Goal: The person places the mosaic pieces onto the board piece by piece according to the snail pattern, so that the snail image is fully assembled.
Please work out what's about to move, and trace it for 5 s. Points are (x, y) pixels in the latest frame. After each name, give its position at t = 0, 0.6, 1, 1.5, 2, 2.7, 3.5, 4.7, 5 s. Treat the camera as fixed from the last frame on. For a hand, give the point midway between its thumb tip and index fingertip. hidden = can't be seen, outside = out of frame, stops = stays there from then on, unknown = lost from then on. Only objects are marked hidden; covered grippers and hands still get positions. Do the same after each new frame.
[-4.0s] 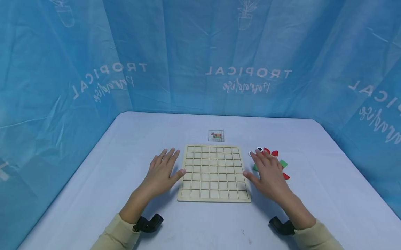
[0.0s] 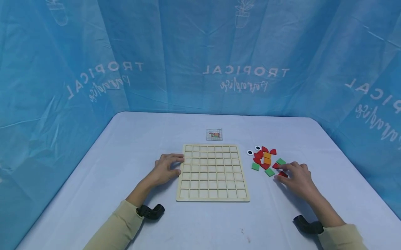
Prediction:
red quarter-circle tile: (265, 166) (265, 166) (265, 166) (265, 166) (265, 166) (265, 167) (259, 163) (231, 160) (229, 160)
right hand: (272, 174) (264, 172) (264, 178) (263, 170) (261, 166) (260, 168) (253, 164) (224, 161) (222, 161)

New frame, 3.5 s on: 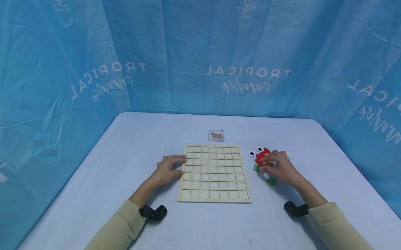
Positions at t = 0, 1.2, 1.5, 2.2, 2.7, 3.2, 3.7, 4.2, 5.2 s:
red quarter-circle tile: (261, 164) (233, 161) (230, 161) stops
right hand: (255, 165) (226, 162) (224, 161) (223, 162) (223, 162) (236, 162) (257, 164) (269, 167) (271, 170)

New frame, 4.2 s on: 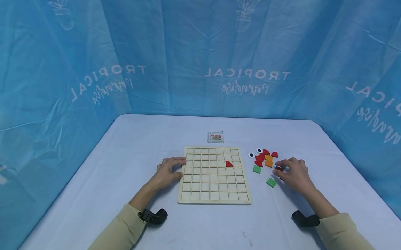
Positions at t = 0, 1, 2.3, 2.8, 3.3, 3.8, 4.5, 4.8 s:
red quarter-circle tile: (279, 169) (279, 170) (243, 164) (233, 167) (230, 169) stops
right hand: (269, 168) (271, 171) (236, 165) (225, 167) (223, 170) (223, 170) (224, 168) (236, 164)

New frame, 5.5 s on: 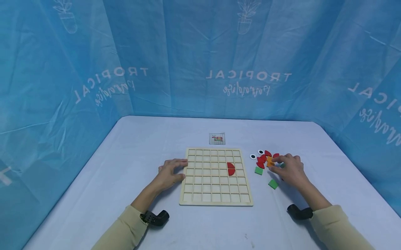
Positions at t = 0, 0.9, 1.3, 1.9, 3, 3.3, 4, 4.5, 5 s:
orange square tile: (270, 165) (270, 165) (271, 166) (257, 163) (226, 163) (224, 164) stops
right hand: (266, 165) (268, 166) (268, 167) (255, 164) (223, 164) (222, 164) (221, 165) (225, 161) (246, 158)

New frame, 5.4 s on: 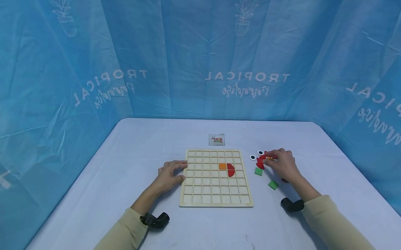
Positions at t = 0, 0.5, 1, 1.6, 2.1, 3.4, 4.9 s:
orange square tile: (270, 160) (269, 160) (268, 163) (268, 163) (250, 163) (224, 171) (223, 173)
right hand: (259, 158) (265, 161) (265, 163) (264, 163) (246, 164) (219, 171) (219, 171)

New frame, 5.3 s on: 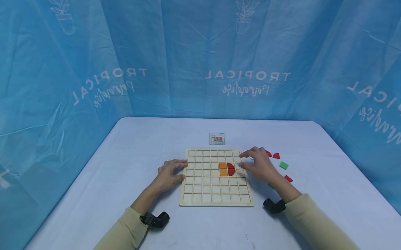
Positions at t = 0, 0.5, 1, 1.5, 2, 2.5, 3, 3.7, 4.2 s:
red quarter-circle tile: (276, 156) (276, 156) (276, 156) (276, 156) (276, 156) (274, 156) (255, 157) (225, 161) (217, 161)
right hand: (235, 160) (261, 156) (269, 156) (270, 157) (273, 158) (270, 157) (252, 158) (222, 161) (213, 161)

